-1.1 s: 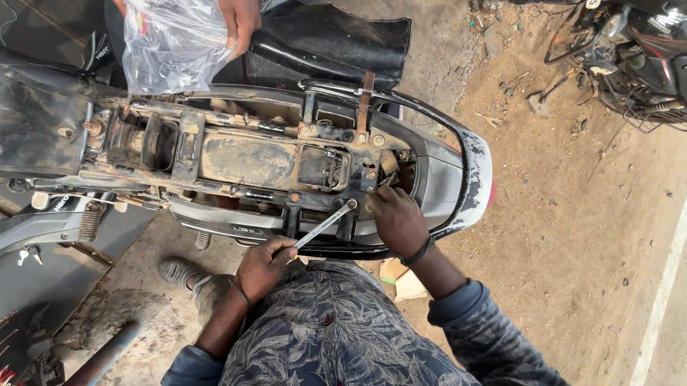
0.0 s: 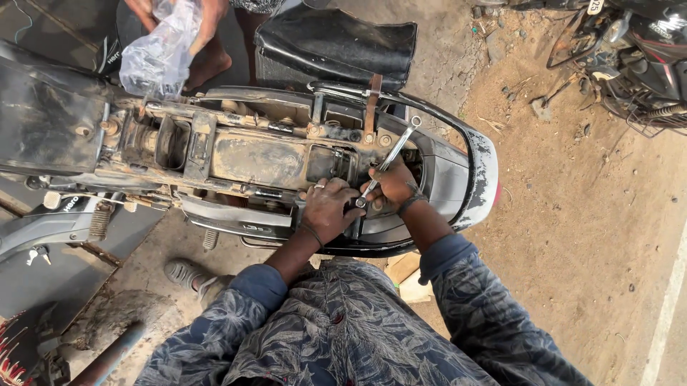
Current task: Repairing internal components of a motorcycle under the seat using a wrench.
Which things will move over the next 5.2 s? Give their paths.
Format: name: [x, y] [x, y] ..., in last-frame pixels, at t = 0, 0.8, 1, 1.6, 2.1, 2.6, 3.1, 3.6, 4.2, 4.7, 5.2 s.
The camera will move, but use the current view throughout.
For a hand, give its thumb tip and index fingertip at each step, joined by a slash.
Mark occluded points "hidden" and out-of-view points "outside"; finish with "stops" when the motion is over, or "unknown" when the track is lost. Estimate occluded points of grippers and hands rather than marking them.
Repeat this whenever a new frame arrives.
silver ring wrench: [389, 162] [307, 180] [296, 203] [392, 171] [372, 166] [297, 231] [303, 239] [307, 176] [370, 168] [387, 183] [282, 202]
left hand: [366, 215]/[359, 192] [351, 220]/[327, 197] [336, 239]/[319, 215] [358, 216]/[352, 200] [360, 217]/[358, 211] [234, 240]/[236, 230] [274, 267]/[267, 257] [294, 145]/[271, 134] [367, 180]/[365, 177] [373, 198]/[373, 198] [300, 199]/[294, 197]
right hand: [371, 168]/[373, 168] [334, 196]/[321, 178] [324, 216]/[315, 207] [375, 176]/[372, 180] [368, 171]/[367, 169] [302, 233]/[300, 220] [367, 200]/[361, 195] [344, 215]/[346, 204] [355, 216]/[358, 206] [410, 228]/[415, 226] [348, 232]/[346, 212]

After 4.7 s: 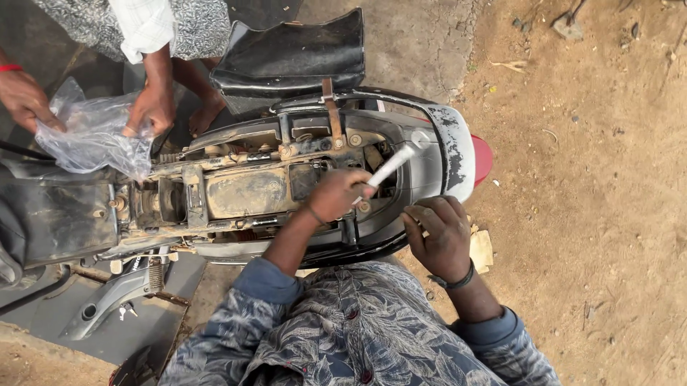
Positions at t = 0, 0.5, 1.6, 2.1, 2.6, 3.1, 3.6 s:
silver ring wrench: [384, 172] [289, 211] [289, 215] [304, 225] [319, 231] [315, 225] [301, 199]
left hand: [373, 191]/[374, 190] [305, 205]/[301, 204] [270, 224]/[260, 217] [300, 244]/[293, 226] [312, 243]/[318, 221] [309, 225]/[310, 213] [305, 202]/[286, 182]
right hand: [400, 215]/[405, 212] [346, 229]/[342, 210] [318, 198]/[318, 197] [322, 203]/[319, 192] [420, 164]/[425, 165] [351, 207]/[345, 205] [352, 207]/[351, 201]

